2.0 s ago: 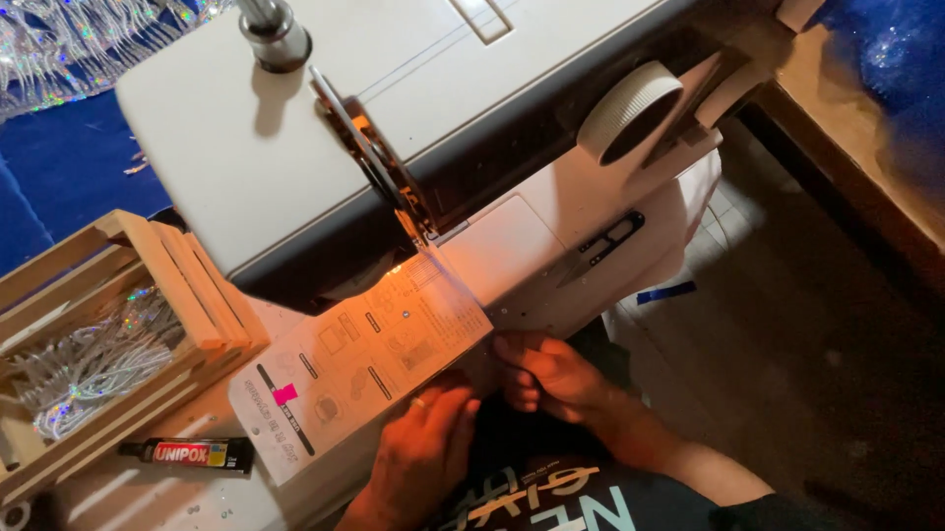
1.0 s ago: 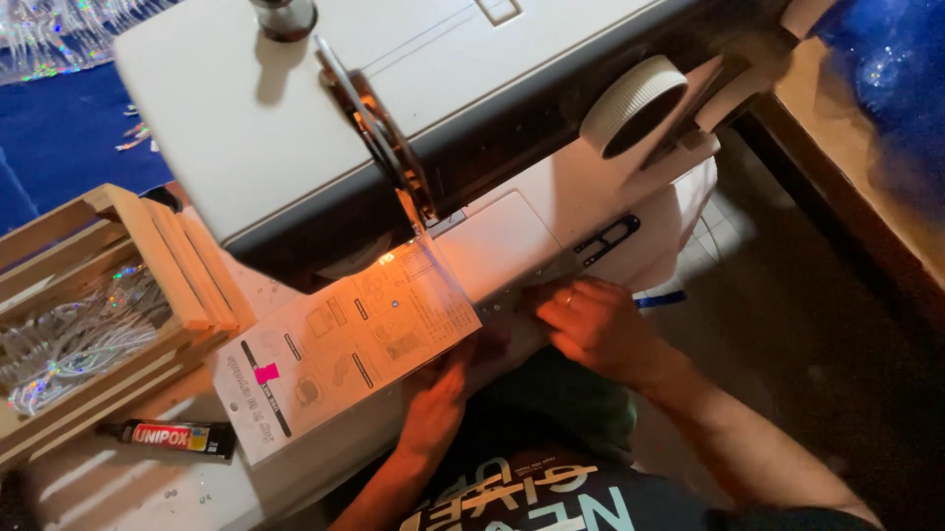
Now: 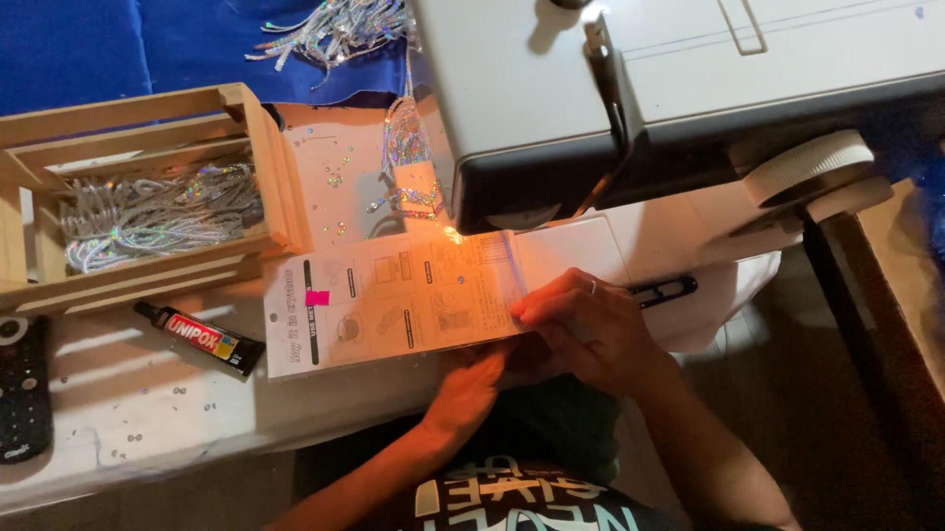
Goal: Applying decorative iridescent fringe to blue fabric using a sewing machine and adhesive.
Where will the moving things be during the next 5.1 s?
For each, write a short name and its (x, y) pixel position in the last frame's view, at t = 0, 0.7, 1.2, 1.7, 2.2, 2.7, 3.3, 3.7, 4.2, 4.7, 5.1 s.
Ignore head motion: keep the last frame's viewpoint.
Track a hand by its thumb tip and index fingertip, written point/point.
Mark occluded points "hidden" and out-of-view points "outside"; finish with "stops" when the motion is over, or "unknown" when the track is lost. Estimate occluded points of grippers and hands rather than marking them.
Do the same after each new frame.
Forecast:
left hand: (491, 373)/(509, 349) (513, 330)/(523, 327) (489, 346)/(502, 313) (483, 336)/(504, 323) (489, 363)/(523, 348) (479, 343)/(514, 332) (492, 371)/(516, 343) (490, 372)/(510, 331) (457, 319)/(505, 301) (455, 320)/(486, 294) (454, 323)/(478, 293)

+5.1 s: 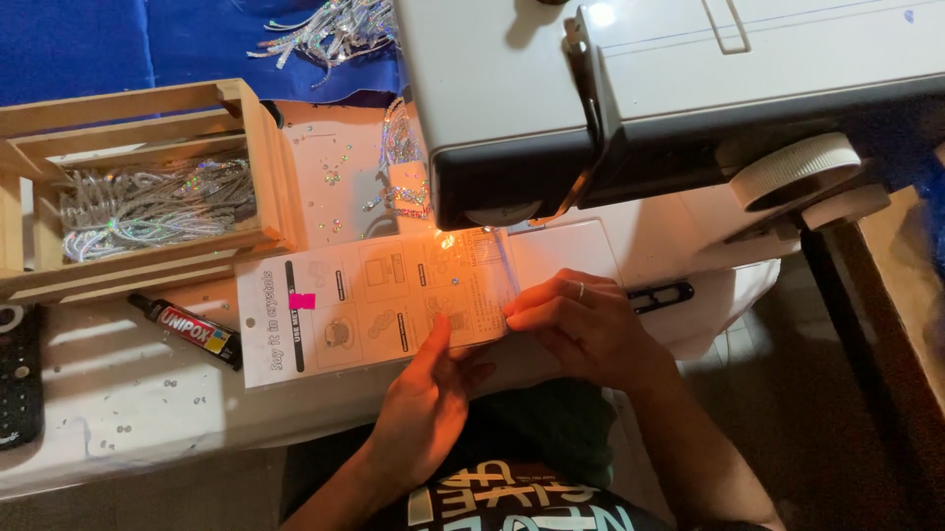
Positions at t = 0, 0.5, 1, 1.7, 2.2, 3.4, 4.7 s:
black and red Unipox glue tube: (193, 330) (193, 330) (193, 330) (193, 330) (193, 330) (115, 440) (487, 458)
small black glue cap: (137, 299) (137, 299) (137, 299) (137, 299) (137, 299) hidden (399, 452)
left hand: (443, 320)/(470, 292) (443, 320)/(479, 294) (444, 318)/(494, 300) (468, 358)/(513, 351) (437, 439)/(442, 447) (94, 449)/(94, 398) (418, 454)/(383, 467)
right hand: (531, 320)/(515, 325) (531, 326)/(514, 328) (529, 325)/(508, 328) (534, 301)/(540, 298) (613, 282)/(617, 323) outside/(306, 442) (524, 455)/(488, 430)

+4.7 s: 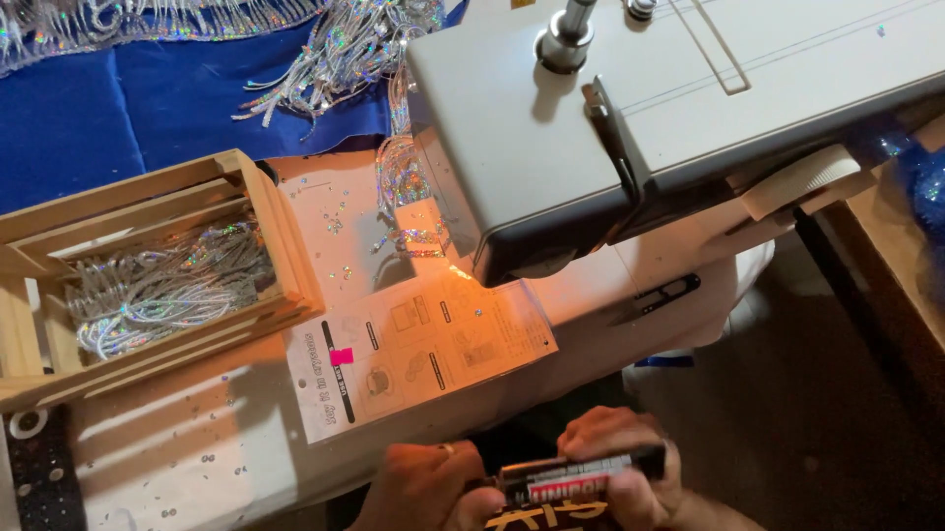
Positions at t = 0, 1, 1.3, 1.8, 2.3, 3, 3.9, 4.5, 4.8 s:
black and red Unipox glue tube: (576, 478) (560, 468) (557, 462) (575, 431) (680, 305) (615, 285) hidden hidden (591, 290)
small black glue cap: (481, 485) (479, 501) (471, 492) (317, 434) (214, 395) (220, 385) stops
left hand: (497, 483)/(461, 501) (496, 509)/(460, 494) (483, 486)/(456, 483) (407, 472)/(409, 478) (235, 383)/(203, 403) (508, 375)/(509, 362) (497, 373)/(505, 359) (491, 377)/(506, 360) (489, 378)/(505, 359)
right hand: (614, 470)/(568, 450) (598, 440)/(550, 436) (594, 442)/(547, 434) (620, 401)/(572, 404) (720, 305)/(682, 286) (597, 286)/(608, 274) (595, 278)/(615, 277) (589, 274)/(603, 258) (599, 292)/(624, 298)

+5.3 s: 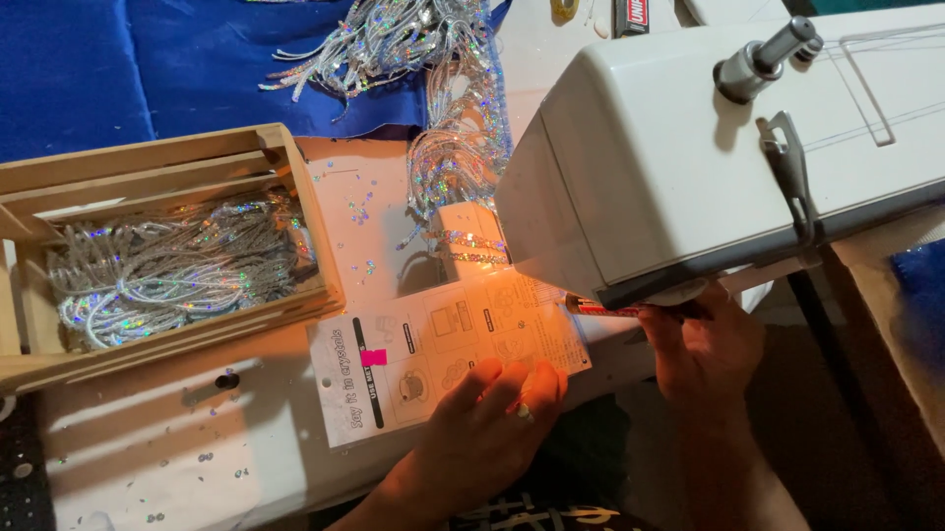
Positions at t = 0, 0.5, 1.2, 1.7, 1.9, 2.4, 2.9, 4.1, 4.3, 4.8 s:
black and red Unipox glue tube: (632, 308) (634, 318) (628, 309) (640, 331) (641, 337) (659, 373) (648, 391) (638, 361) (642, 342) (642, 342)
right hand: (649, 305)/(663, 308) (654, 319)/(663, 310) (650, 313)/(657, 295) (652, 338)/(650, 310) (653, 344)/(652, 320) (671, 385)/(674, 354) (658, 406)/(659, 378) (653, 370)/(656, 347) (652, 351)/(653, 328) (659, 351)/(657, 325)

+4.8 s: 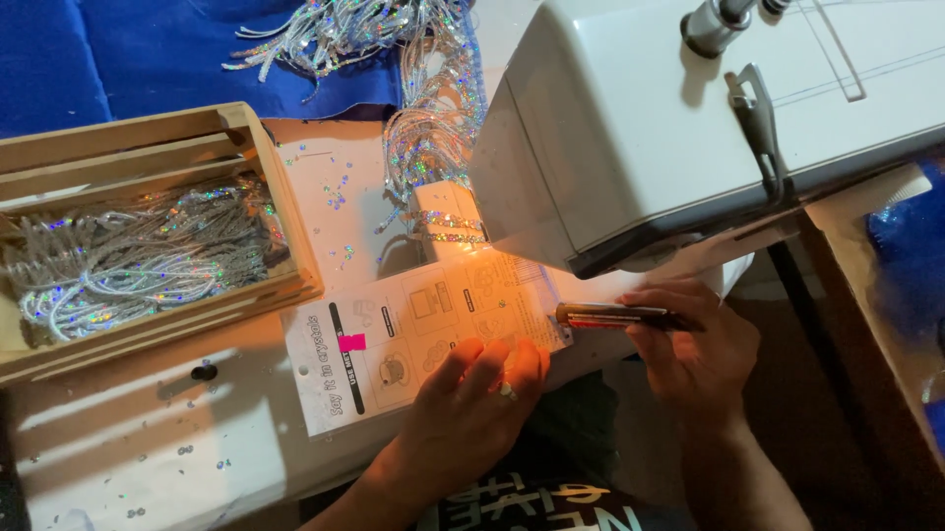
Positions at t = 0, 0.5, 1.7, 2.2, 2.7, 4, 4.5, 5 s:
black and red Unipox glue tube: (620, 317) (709, 326) outside (110, 443) (121, 458) outside outside outside
small black glue cap: (204, 372) (204, 372) (204, 372) (204, 372) (204, 372) (160, 498) outside outside
left hand: (523, 376)/(538, 355) (527, 381)/(539, 368) (77, 516)/(21, 518) (131, 453)/(84, 441) (127, 464)/(110, 436) outside outside outside
right hand: (636, 324)/(635, 299) (737, 311)/(705, 302) (622, 434)/(670, 449) (681, 383)/(666, 392) (688, 351)/(676, 373) outside/(115, 523) outside outside

